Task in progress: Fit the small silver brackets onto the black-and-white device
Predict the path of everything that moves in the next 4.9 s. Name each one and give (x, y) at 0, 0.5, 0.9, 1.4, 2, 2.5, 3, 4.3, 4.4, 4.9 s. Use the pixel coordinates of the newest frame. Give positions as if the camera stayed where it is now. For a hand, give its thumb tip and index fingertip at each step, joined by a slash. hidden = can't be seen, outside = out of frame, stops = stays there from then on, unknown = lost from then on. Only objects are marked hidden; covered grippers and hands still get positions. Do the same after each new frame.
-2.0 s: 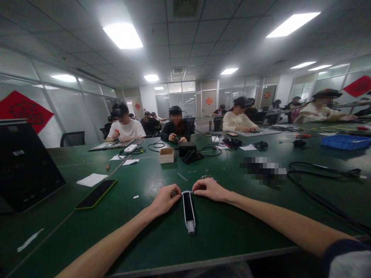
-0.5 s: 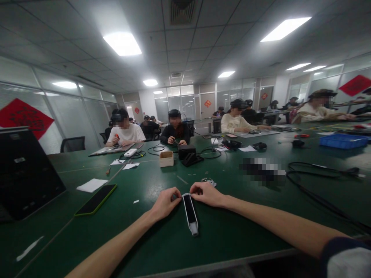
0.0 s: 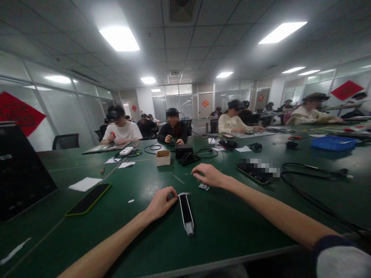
bunch of small silver brackets: (204, 186) (204, 186) (204, 186) (204, 186) (204, 186) (204, 186) (204, 182) (213, 174) (215, 175) (220, 183)
right hand: (195, 175)/(192, 175) (205, 173)/(204, 172) (203, 171)/(203, 170) (191, 191)/(190, 192) (190, 194)/(190, 193) (187, 195)/(187, 194) (205, 178)/(205, 178) (213, 172)/(212, 174) (215, 173)/(213, 174) (221, 174)/(217, 173)

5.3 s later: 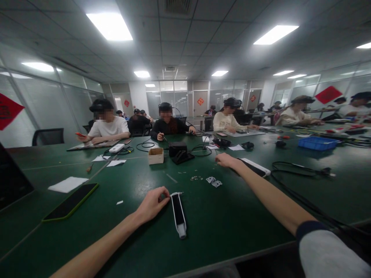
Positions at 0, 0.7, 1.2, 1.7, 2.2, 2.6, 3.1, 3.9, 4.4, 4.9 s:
left hand: (169, 198)/(170, 198) (169, 200)/(169, 199) (169, 200)/(169, 199) (168, 200)/(169, 199) (168, 193)/(167, 190) (168, 192)/(168, 191) (165, 197)/(166, 196) (168, 199)/(169, 198) (170, 198)/(172, 198) (170, 199)/(172, 198)

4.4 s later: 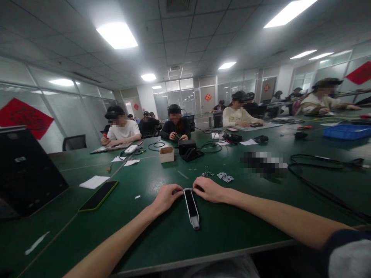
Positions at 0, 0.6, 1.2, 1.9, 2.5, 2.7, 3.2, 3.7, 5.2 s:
right hand: (194, 191)/(194, 191) (203, 174)/(203, 175) (209, 172)/(211, 174) (205, 175)/(206, 175) (196, 188)/(194, 189) (196, 189)/(195, 189) (196, 189)/(195, 187) (195, 189)/(193, 188) (191, 189)/(192, 188)

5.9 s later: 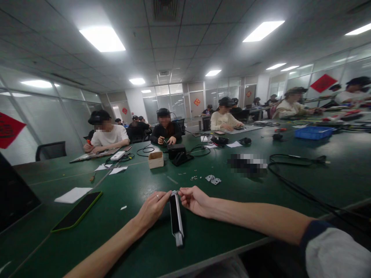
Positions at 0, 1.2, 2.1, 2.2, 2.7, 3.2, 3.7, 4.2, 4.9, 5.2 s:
black-and-white oblong device: (176, 217) (170, 223) (180, 209) stops
right hand: (179, 190)/(180, 191) (179, 197)/(178, 198) (179, 196)/(176, 192) (179, 196)/(177, 193) (180, 195)/(176, 192) (208, 164)/(215, 159) (210, 163)/(218, 159) (202, 168)/(204, 167) (216, 161)/(225, 158) (218, 161)/(227, 158)

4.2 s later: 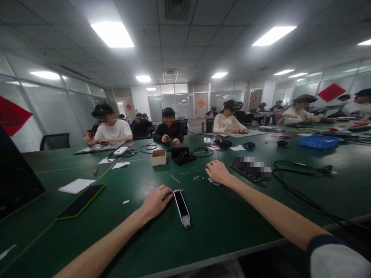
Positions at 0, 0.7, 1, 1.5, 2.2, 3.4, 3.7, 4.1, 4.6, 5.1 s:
right hand: (205, 169)/(207, 168) (219, 162)/(228, 161) (221, 163)/(230, 161) (216, 165)/(224, 162) (217, 166)/(226, 163) (200, 173)/(198, 171) (199, 174)/(200, 173) (180, 183)/(181, 184) (172, 190)/(173, 193) (185, 185)/(184, 186)

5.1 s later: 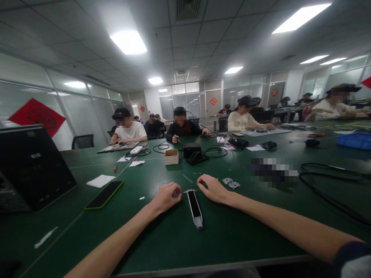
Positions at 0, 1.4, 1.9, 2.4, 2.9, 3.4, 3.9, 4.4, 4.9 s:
left hand: (180, 193)/(180, 193) (183, 195)/(185, 191) (183, 194)/(184, 190) (183, 195)/(184, 191) (179, 191)/(183, 187) (187, 188)/(187, 187) (187, 192)/(187, 189) (181, 194)/(184, 193) (185, 191)/(187, 190)
right hand: (199, 184)/(198, 185) (208, 173)/(207, 173) (211, 177)/(212, 177) (212, 181)/(216, 184) (209, 177)/(210, 177) (188, 187)/(187, 186) (189, 187)/(190, 188) (197, 191)/(197, 191) (203, 175)/(204, 168)

